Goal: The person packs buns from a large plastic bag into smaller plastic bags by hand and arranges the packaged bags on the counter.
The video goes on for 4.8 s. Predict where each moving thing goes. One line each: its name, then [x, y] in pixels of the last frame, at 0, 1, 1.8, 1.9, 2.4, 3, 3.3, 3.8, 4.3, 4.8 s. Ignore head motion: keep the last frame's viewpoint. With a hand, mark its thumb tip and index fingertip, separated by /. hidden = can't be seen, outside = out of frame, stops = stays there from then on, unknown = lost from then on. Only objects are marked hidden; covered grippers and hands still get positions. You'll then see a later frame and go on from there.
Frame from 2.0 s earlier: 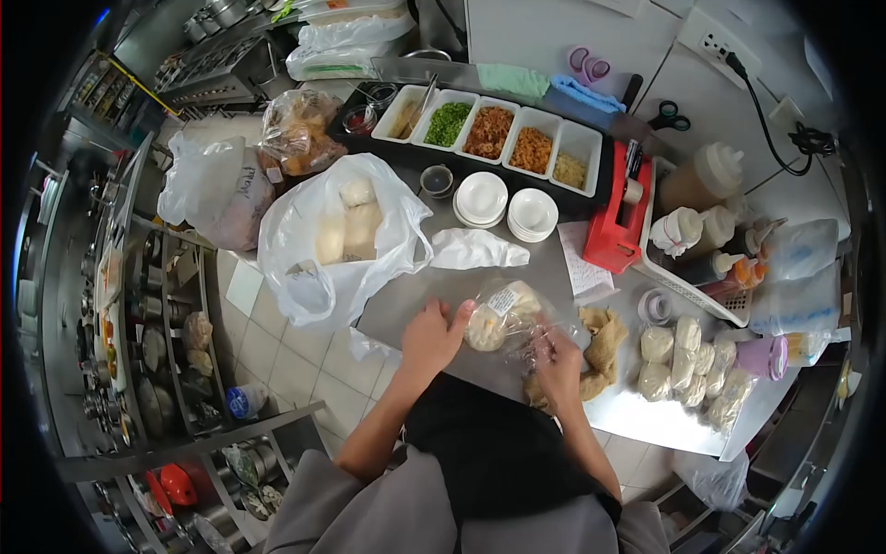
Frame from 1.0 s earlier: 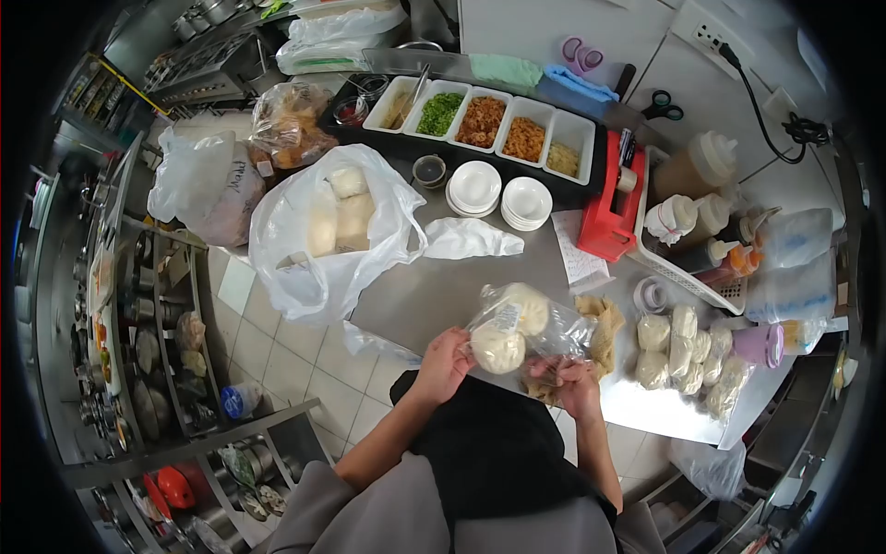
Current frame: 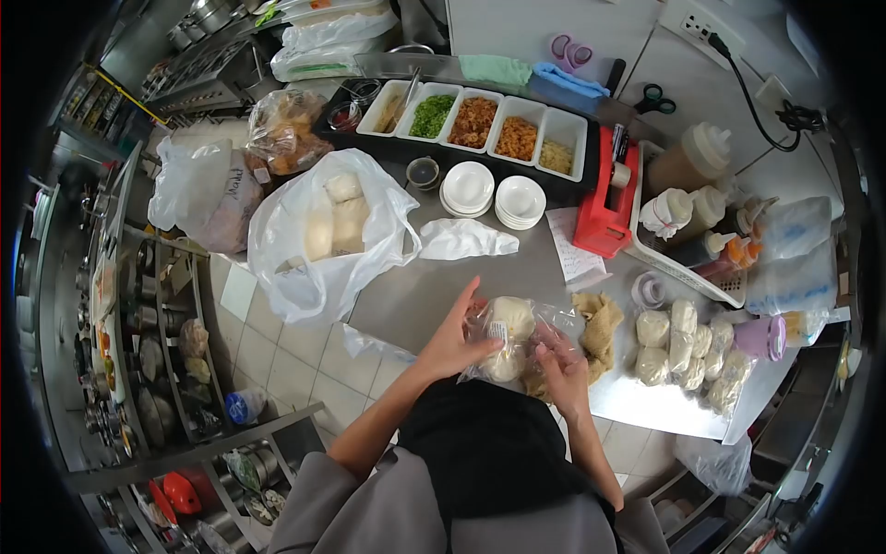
small clear bag of two buns: [511, 341] [511, 308] [530, 291] [528, 297] [510, 303] [526, 305] [544, 322] [526, 345] [520, 356] [509, 368]
left hand: [501, 335]/[479, 283] [494, 255]/[493, 266] [513, 327]/[511, 334] [511, 330]/[503, 337] [476, 312]/[472, 323] [492, 294]/[495, 287] [487, 328]/[504, 300] [520, 343]/[519, 303] [522, 334]/[525, 312] [523, 348]/[532, 311]
right hand: [538, 350]/[535, 326] [556, 315]/[578, 286] [546, 309]/[556, 291] [559, 308]/[574, 292] [584, 323]/[556, 312] [525, 324]/[515, 332] [526, 352]/[537, 328] [532, 359]/[555, 320] [538, 350]/[550, 328] [525, 353]/[537, 342]

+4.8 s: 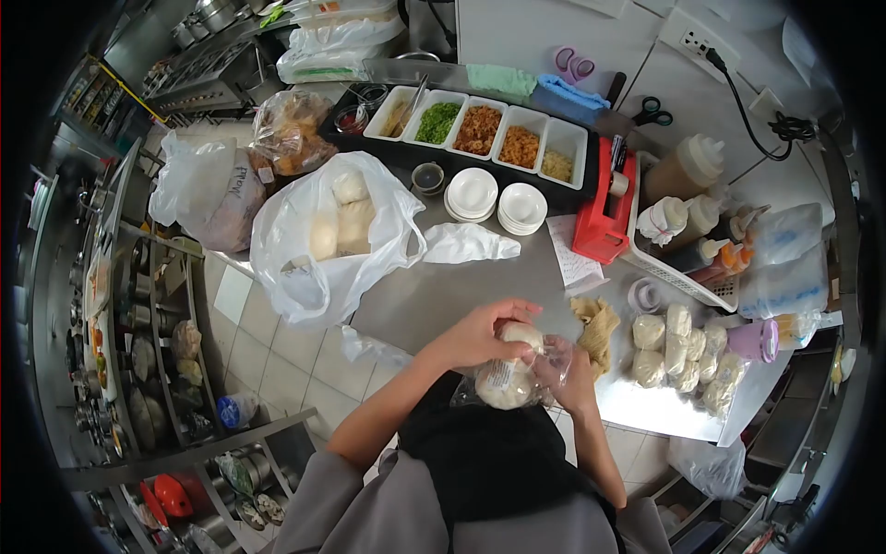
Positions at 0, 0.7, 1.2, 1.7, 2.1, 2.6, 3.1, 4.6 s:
small clear bag of two buns: [512, 368] [512, 338] [515, 333] [492, 320] [482, 325] [487, 305] [480, 320] [510, 360]
left hand: [527, 348]/[535, 313] [483, 310]/[473, 301] [493, 286]/[493, 293] [566, 355]/[567, 331] [552, 329]/[545, 325] [562, 320]/[559, 309] [493, 279]/[490, 276] [454, 345]/[451, 345]
right hand: [528, 354]/[538, 343] [513, 370]/[549, 319] [515, 374]/[548, 312] [527, 359]/[538, 325] [517, 368]/[525, 351] [518, 357]/[518, 335] [544, 348]/[548, 333] [567, 361]/[557, 357]

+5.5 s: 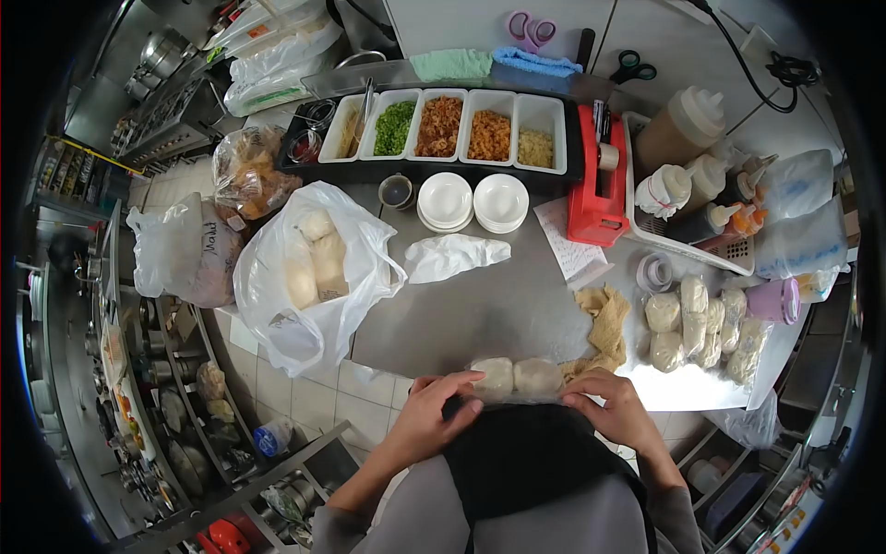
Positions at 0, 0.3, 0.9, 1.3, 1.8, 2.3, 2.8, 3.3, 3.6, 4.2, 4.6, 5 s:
left hand: [480, 409]/[480, 398] [477, 399]/[474, 381] [479, 403]/[470, 401] [484, 399]/[473, 402] [484, 395]/[474, 397] [484, 382]/[476, 384] [485, 380]/[473, 384] [482, 385]/[473, 381] [499, 388]/[513, 369] [505, 387]/[508, 387] [500, 363]/[499, 362] [500, 360]/[496, 352]
right hand: [566, 403]/[568, 394] [565, 389]/[558, 383] [556, 390]/[560, 392] [627, 237]/[629, 241] [617, 215]/[623, 224] [601, 316]/[606, 317] [514, 381]/[517, 376] [516, 391]/[517, 383] [520, 395]/[513, 390] [520, 397]/[515, 391] [518, 379]/[525, 371] [522, 369]/[525, 365]

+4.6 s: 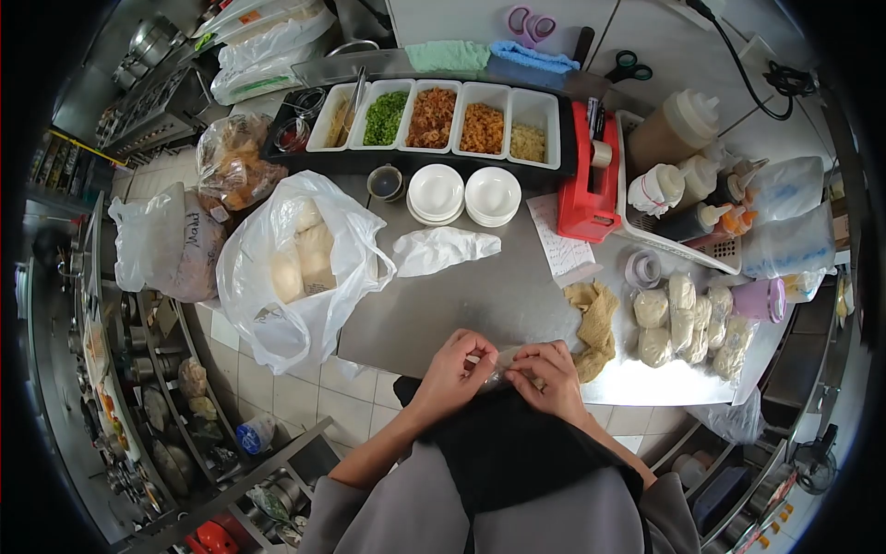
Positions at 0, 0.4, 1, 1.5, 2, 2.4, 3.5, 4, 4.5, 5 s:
small clear bag of two buns: [504, 363] [504, 364] [513, 368] [489, 312] [489, 312] [489, 312] [526, 311] [688, 298] [681, 309] [681, 309]
left hand: [492, 358]/[491, 357] [491, 355]/[487, 347] [510, 388]/[506, 356] [560, 298]/[562, 287] [631, 277]/[633, 271] [615, 267]/[616, 259] [464, 360]/[468, 328] [323, 340]/[319, 312] [180, 329]/[168, 305] [175, 320]/[173, 317]
right hand: [509, 374]/[517, 367] [514, 364]/[517, 361] [527, 337]/[527, 335] [638, 275]/[640, 269] [645, 277]/[641, 270] [645, 278]/[641, 273] [551, 346]/[558, 317] [678, 296]/[707, 277] [281, 277]/[272, 267] [311, 207]/[313, 204]

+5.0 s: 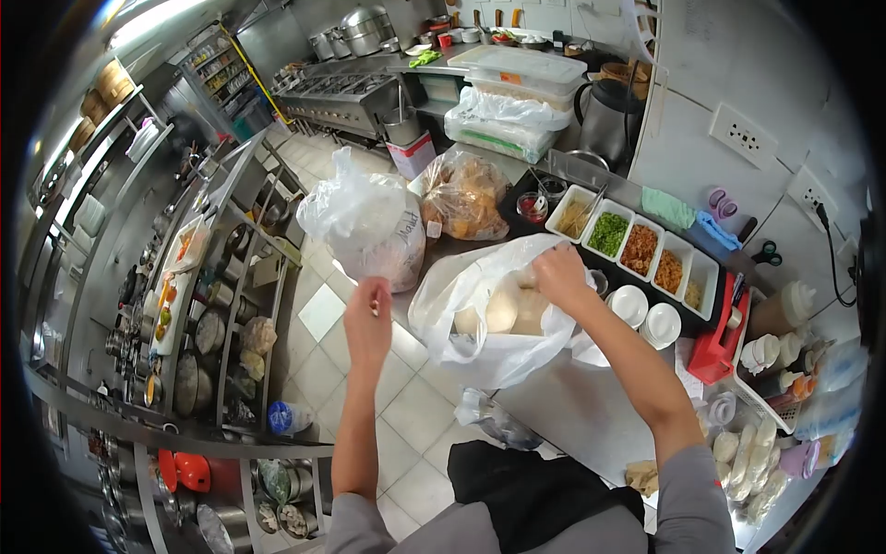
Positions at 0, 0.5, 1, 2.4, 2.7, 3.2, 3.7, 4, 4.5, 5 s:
small clear bag of two buns: [529, 298] [570, 297] [639, 415] [643, 440] [651, 446] [664, 434] [664, 434] [664, 434] [659, 435] [659, 441]
crumpled white tissue: [590, 352] [590, 352] [590, 352] [590, 352] [590, 352] [611, 350] [704, 413] [718, 405] [714, 399] [714, 399]
left hand: [388, 290]/[388, 287] [538, 414]/[542, 404] [655, 490]/[667, 480] [637, 413]/[626, 413] [645, 417]/[637, 423] [603, 354]/[608, 348] [667, 395]/[668, 366] [625, 408]/[610, 400] [629, 411]/[617, 411] [635, 421]/[635, 424]
right hand: [544, 274]/[545, 272] [600, 269]/[604, 265] [687, 437]/[686, 429] [656, 457]/[655, 455] [659, 450]/[668, 436] [717, 441]/[719, 429] [725, 415]/[730, 402] [731, 423]/[740, 413] [692, 466]/[693, 462] [651, 452]/[650, 436]

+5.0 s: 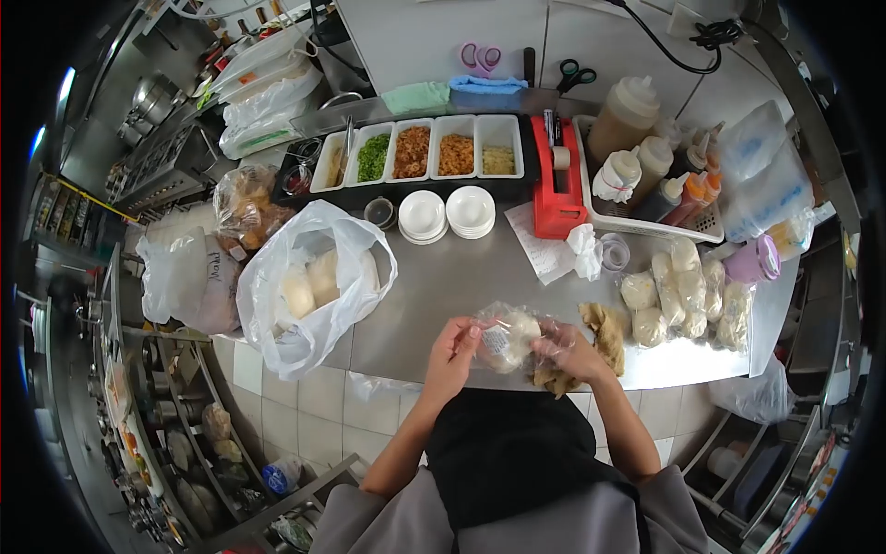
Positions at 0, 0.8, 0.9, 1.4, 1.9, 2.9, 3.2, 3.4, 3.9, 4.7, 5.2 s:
small clear bag of two buns: [507, 338] [522, 337] [520, 333] [526, 330] [503, 343] [542, 340] [540, 335] [538, 331] [533, 321] [484, 316] [508, 309]
left hand: [473, 327]/[481, 328] [491, 328]/[462, 308] [491, 329]/[460, 299] [533, 328]/[526, 306] [528, 300]/[518, 298] [510, 322]/[506, 308] unknown
right hand: [529, 346]/[528, 326] [545, 351]/[556, 310] [540, 348]/[555, 309] [531, 351]/[542, 313] [522, 351]/[528, 321] [505, 351]/[508, 325] unknown

